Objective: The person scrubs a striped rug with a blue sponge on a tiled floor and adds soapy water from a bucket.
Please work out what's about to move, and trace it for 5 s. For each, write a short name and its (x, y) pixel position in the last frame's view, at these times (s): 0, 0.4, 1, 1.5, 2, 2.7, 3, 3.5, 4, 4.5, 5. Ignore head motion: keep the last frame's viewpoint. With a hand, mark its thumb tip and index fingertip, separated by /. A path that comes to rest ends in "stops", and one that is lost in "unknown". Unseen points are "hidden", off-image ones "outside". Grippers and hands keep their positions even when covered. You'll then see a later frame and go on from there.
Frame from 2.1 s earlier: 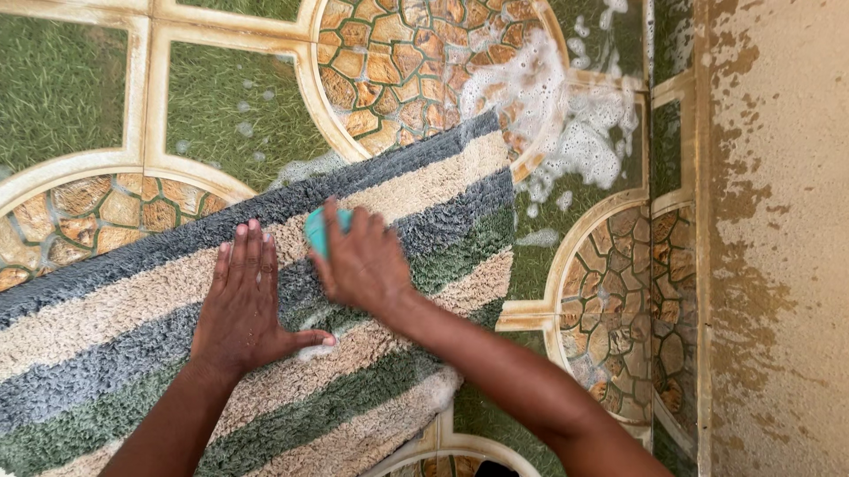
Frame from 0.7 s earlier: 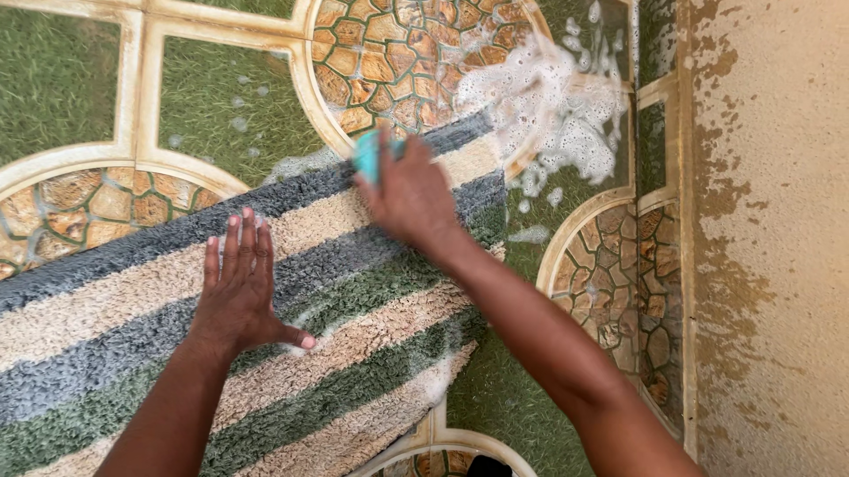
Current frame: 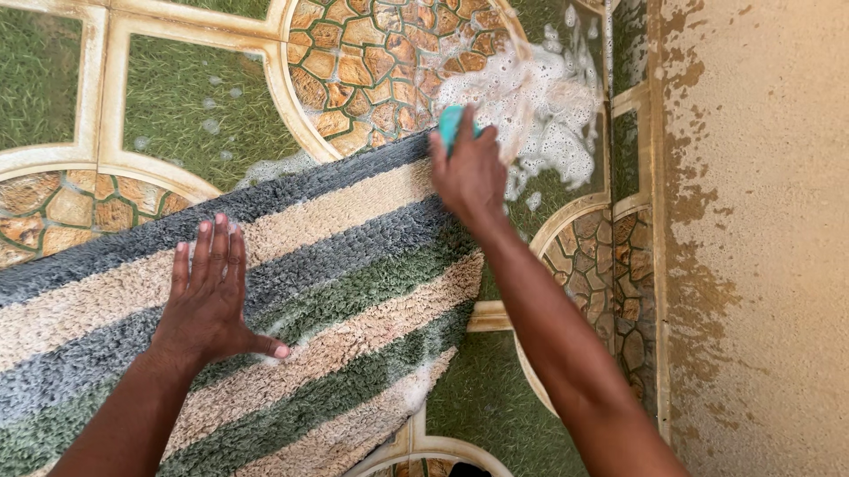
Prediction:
turquoise scrubbing sponge: (458, 129) (356, 216) (309, 255) (378, 217) (482, 166) (485, 169) (377, 243) (455, 213) (461, 210) (363, 270) (401, 245)
right hand: (436, 133)/(472, 106) (339, 236)/(359, 189) (298, 272)/(313, 217) (359, 236)/(390, 189) (457, 178)/(488, 148) (466, 177)/(499, 147) (368, 249)/(404, 239) (433, 228)/(461, 184) (443, 223)/(463, 177) (350, 293)/(357, 232) (386, 269)/(406, 217)

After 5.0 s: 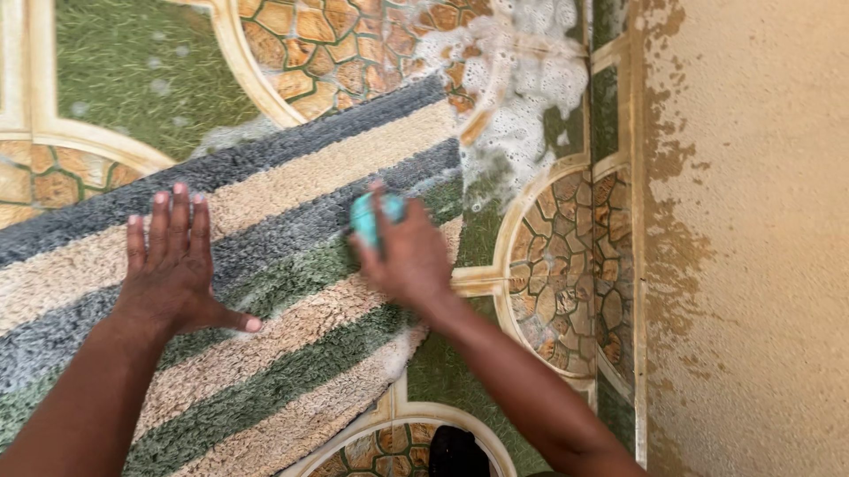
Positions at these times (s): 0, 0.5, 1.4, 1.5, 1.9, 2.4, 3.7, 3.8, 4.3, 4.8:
turquoise scrubbing sponge: (375, 217) (460, 173) (369, 210) (310, 242) (474, 158) (329, 230) (482, 256) (480, 269) (352, 288) (356, 274)
left hand: (257, 331)/(198, 195) (256, 330)/(199, 193) (259, 330)/(199, 197) (262, 329)/(204, 197) (261, 330)/(201, 196) (262, 326)/(202, 189) (277, 297)/(292, 227) (301, 294)/(312, 226) (327, 370)/(318, 232) (332, 370)/(315, 224)
right hand: (361, 243)/(380, 188) (433, 180)/(466, 139) (351, 232)/(369, 178) (297, 268)/(295, 208) (451, 171)/(481, 132) (317, 250)/(319, 194) (490, 297)/(467, 223) (493, 296)/(457, 239) (341, 304)/(370, 242) (335, 293)/(368, 241)

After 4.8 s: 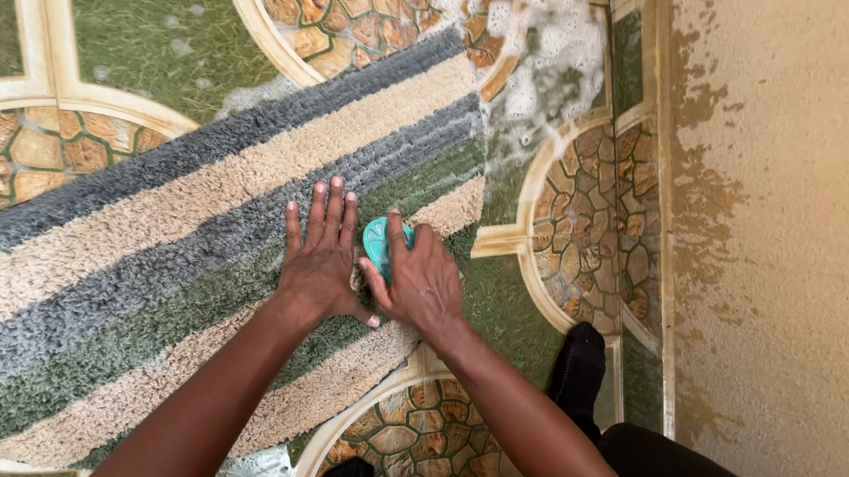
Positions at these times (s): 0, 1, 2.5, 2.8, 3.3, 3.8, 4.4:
turquoise scrubbing sponge: (386, 242) (358, 270) (363, 251) (443, 181) (480, 159) (478, 155) (465, 174)
left hand: (370, 333)/(345, 197) (340, 335)/(341, 202) (337, 335)/(345, 201) (337, 333)/(342, 198) (339, 330)/(345, 194) stops
right hand: (367, 261)/(396, 211) (345, 289)/(362, 239) (348, 272)/(368, 233) (421, 190)/(456, 162) (460, 166)/(496, 135) (455, 160)/(487, 131) (443, 183)/(477, 151)

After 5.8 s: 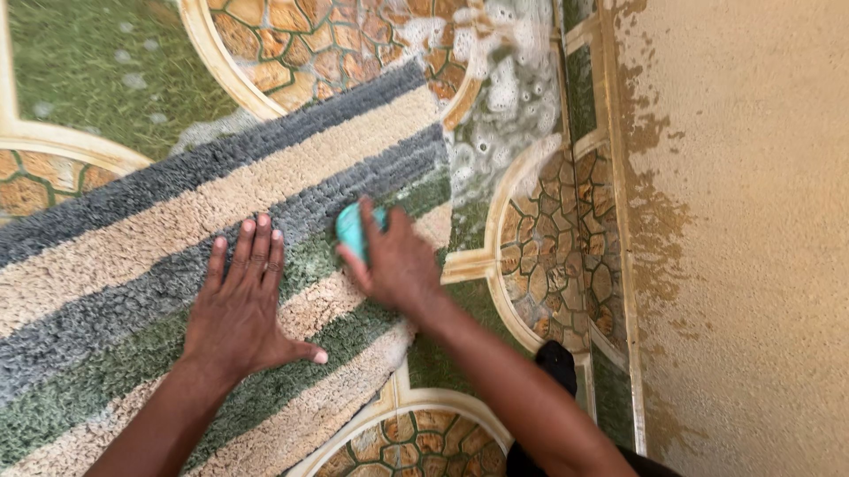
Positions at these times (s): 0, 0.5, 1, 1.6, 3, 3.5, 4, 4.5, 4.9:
turquoise scrubbing sponge: (358, 229) (349, 211) (331, 232) (347, 216) (415, 135) (407, 135) (440, 128) (448, 121) (400, 122)
left hand: (333, 362)/(276, 226) (305, 320)/(252, 231) (309, 328)/(255, 227) (307, 322)/(255, 231) (299, 321)/(247, 243) (299, 324)/(247, 244) (302, 321)/(250, 236) (303, 317)/(253, 238) (297, 318)/(244, 234)
right hand: (343, 250)/(368, 196) (333, 234)/(354, 181) (316, 255)/(329, 195) (330, 241)/(345, 181) (392, 151)/(424, 110) (386, 146)/(419, 104) (412, 140)/(443, 102) (424, 129)/(456, 91) (381, 135)/(403, 89)

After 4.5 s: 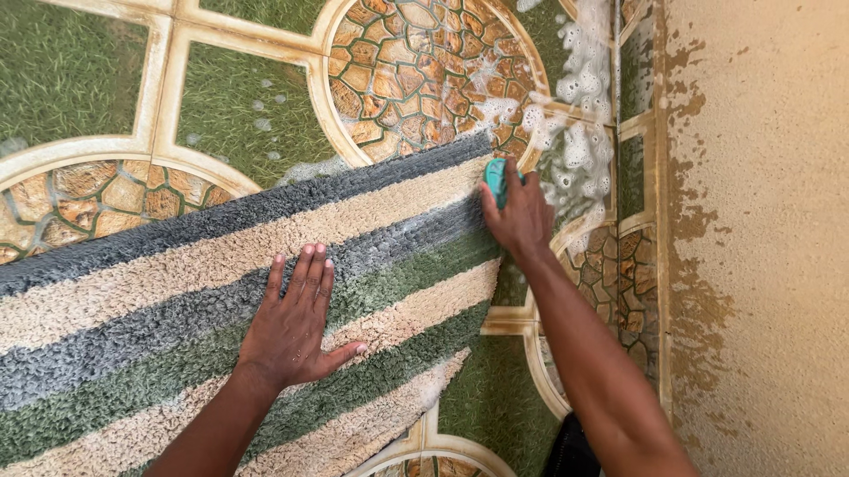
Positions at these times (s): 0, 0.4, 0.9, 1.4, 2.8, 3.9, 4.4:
turquoise scrubbing sponge: (501, 180) (459, 178) (434, 183) (402, 193) (363, 196) (364, 229) (410, 213)
right hand: (480, 185)/(510, 156) (443, 187)/(465, 150) (419, 203)/(434, 155) (391, 219)/(403, 167) (348, 215)/(376, 164) (352, 249)/(370, 201) (394, 228)/(421, 186)

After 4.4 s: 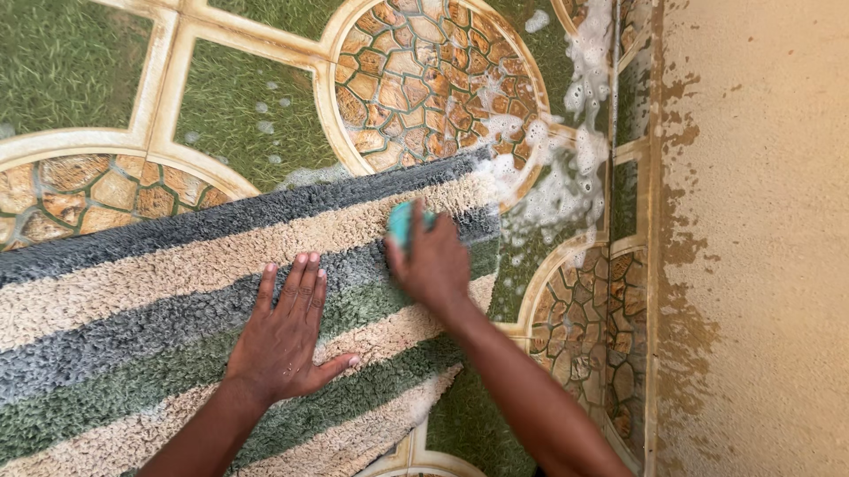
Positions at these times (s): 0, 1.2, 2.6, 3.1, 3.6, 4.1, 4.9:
turquoise scrubbing sponge: (409, 225) (373, 353) (463, 277) (466, 281) (479, 307) (467, 320) (381, 417)
left hand: (350, 358)/(317, 271) (353, 383)/(320, 264) (320, 406)/(327, 267) (322, 403)/(329, 267) (326, 399)/(329, 265) (328, 392)/(328, 260) (313, 401)/(335, 263)
right hand: (391, 238)/(421, 199) (370, 365)/(376, 310) (444, 282)/(474, 252) (442, 295)/(467, 258) (456, 316)/(481, 281) (448, 328)/(468, 293) (374, 429)/(388, 375)

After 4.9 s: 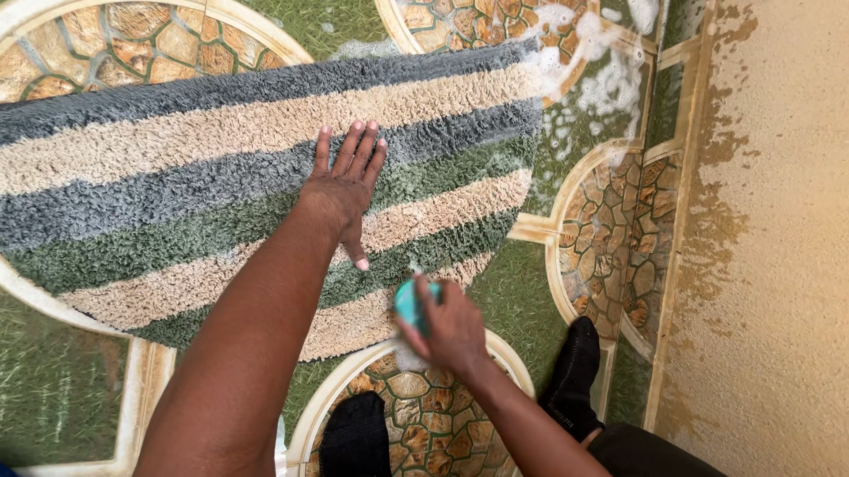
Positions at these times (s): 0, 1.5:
turquoise scrubbing sponge: (415, 302) (478, 233)
right hand: (408, 313)/(424, 264) (456, 239)/(494, 203)

